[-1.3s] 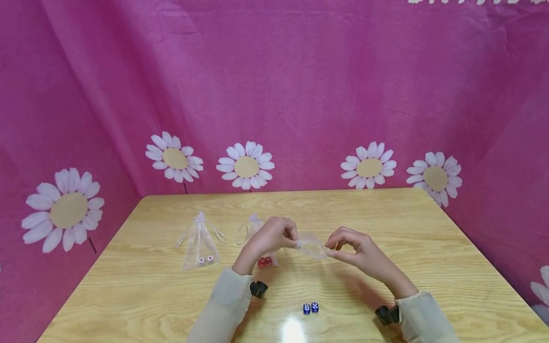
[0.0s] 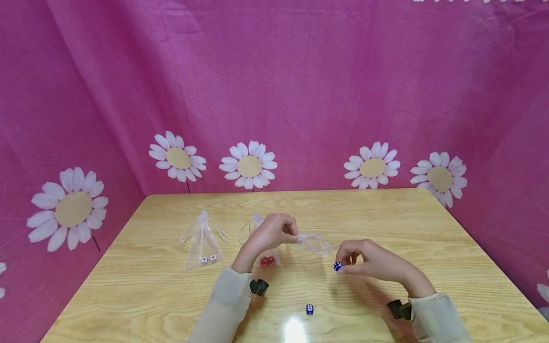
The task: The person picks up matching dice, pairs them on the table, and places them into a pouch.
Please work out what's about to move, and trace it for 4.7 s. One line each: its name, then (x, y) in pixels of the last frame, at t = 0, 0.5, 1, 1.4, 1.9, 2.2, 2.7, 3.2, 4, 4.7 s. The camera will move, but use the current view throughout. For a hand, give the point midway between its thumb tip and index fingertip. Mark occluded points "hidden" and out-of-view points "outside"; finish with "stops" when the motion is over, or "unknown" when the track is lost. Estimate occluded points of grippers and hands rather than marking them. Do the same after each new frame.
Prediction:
blue die: (338, 267) (327, 247) hidden hidden hidden hidden hidden (310, 245) (306, 251) (307, 256)
blue die: (310, 309) (310, 309) (310, 309) (310, 309) (310, 309) (312, 309) (324, 265) (327, 250) (317, 251) (320, 258)
left hand: (300, 237) (308, 244) (308, 245) (304, 240) (305, 239) (304, 239) (302, 238) (306, 241) (305, 240) (298, 232)
right hand: (337, 266) (329, 247) (327, 249) (317, 265) (309, 308) (311, 309) (322, 265) (326, 248) (334, 251) (341, 243)

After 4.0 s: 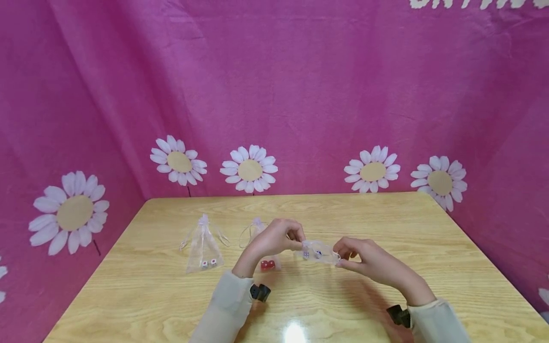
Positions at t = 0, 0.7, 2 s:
blue die: (306, 254) (308, 259) (306, 269)
blue die: (317, 254) (321, 261) (319, 274)
left hand: (306, 243) (299, 236) (286, 232)
right hand: (335, 254) (342, 246) (363, 234)

